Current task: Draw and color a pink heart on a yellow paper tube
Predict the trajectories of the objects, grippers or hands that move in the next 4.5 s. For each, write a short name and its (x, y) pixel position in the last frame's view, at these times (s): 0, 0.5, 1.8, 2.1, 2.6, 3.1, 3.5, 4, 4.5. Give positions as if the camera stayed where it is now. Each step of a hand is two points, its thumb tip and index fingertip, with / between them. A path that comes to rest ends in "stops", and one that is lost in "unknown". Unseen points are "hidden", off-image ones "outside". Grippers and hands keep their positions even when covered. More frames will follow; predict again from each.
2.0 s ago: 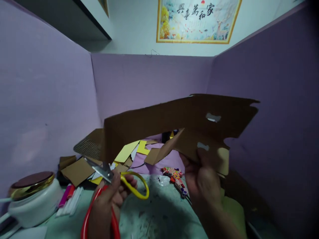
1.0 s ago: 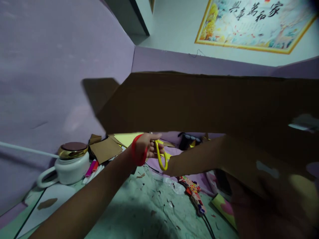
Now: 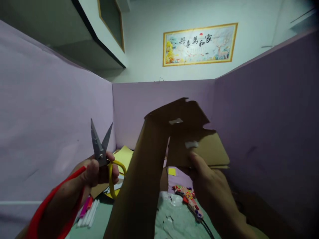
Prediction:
red and yellow handled scissors: (101, 163) (97, 164) (108, 173) (110, 169) (120, 167) (118, 170) (92, 155) (67, 172) (70, 210)
brown flattened cardboard box: (159, 143) (134, 156) (143, 175) (149, 173) (157, 172) (149, 177) (143, 165) (143, 189) (139, 210)
left hand: (103, 153)/(111, 158) (118, 164)/(116, 157) (120, 177)/(117, 170) (123, 171)/(121, 166) (129, 170)/(127, 169) (127, 172)/(124, 170) (106, 149)/(103, 157) (89, 174)/(83, 166) (93, 205)/(85, 200)
right hand: (186, 163)/(182, 157) (169, 122)/(168, 121) (184, 185)/(174, 172) (187, 161)/(180, 159) (195, 173)/(189, 163) (182, 172)/(181, 164) (170, 136)/(168, 126) (125, 165)/(120, 166) (158, 195)/(173, 211)

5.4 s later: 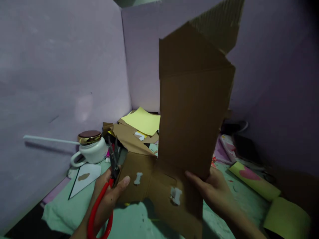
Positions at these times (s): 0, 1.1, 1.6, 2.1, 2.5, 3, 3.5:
red and yellow handled scissors: (113, 178) (100, 160) (106, 179) (112, 200) (119, 222) (128, 217) (130, 206)
brown flattened cardboard box: (184, 139) (176, 140) (154, 126) (170, 128) (180, 133) (186, 131) (190, 125)
left hand: (131, 173)/(128, 165) (116, 153)/(115, 157) unknown
right hand: (183, 170)/(182, 167) (180, 157)/(181, 158) (162, 127)/(161, 125) (170, 138)/(171, 134) (177, 152)/(181, 150) (180, 151)/(183, 150) (183, 151)/(187, 154)

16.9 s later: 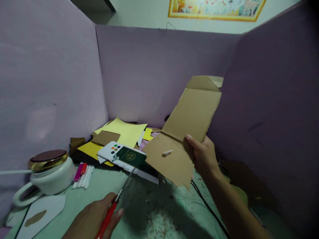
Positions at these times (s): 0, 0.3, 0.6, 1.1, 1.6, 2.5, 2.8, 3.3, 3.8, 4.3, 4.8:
red and yellow handled scissors: (114, 204) (120, 201) (123, 199) (123, 199) (123, 199) (114, 199) (107, 202) (102, 200) (110, 199) (112, 199) (115, 197)
brown flattened cardboard box: (184, 129) (172, 135) (160, 133) (147, 144) (144, 146) (146, 165) (147, 165) (148, 164) (149, 160) (147, 167) (145, 169)
left hand: (124, 207)/(120, 212) (114, 211)/(116, 197) (143, 150)/(138, 144) (143, 145)/(141, 145) (140, 150)/(140, 149) (102, 233)/(118, 201) (96, 221)/(105, 209) (94, 213)/(95, 196) (106, 213)/(111, 205) (106, 217)/(114, 205) (108, 204)/(117, 195)
right hand: (186, 136)/(186, 132) (176, 143)/(175, 135) (163, 142)/(162, 138) (167, 172)/(158, 155) (164, 181)/(157, 170) (168, 184)/(164, 167) (168, 184)/(164, 167) (169, 184)/(164, 167) (169, 172)/(165, 165) (170, 172)/(164, 161) (168, 173)/(161, 163)

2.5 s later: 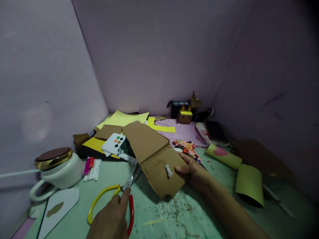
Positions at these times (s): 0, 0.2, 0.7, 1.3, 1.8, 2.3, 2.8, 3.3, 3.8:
red and yellow handled scissors: (124, 189) (118, 193) (111, 191) (117, 191) (121, 190) (123, 188) (128, 191) (132, 187) hidden
brown flattened cardboard box: (152, 154) (153, 154) (153, 153) (155, 149) (153, 156) (151, 158) stops
left hand: (117, 219)/(129, 189) (110, 210)/(117, 198) (107, 203)/(106, 187) (116, 204)/(122, 195) (118, 206)/(125, 195) (118, 194)/(126, 185) (123, 196)/(127, 195) (125, 194)/(132, 185) unknown
right hand: (176, 171)/(170, 155) (177, 170)/(171, 154) (178, 170)/(171, 154) (176, 159)/(172, 152) (178, 158)/(170, 148) (175, 160)/(167, 151) (176, 160)/(169, 150) (174, 164)/(166, 151) (173, 163)/(165, 150)

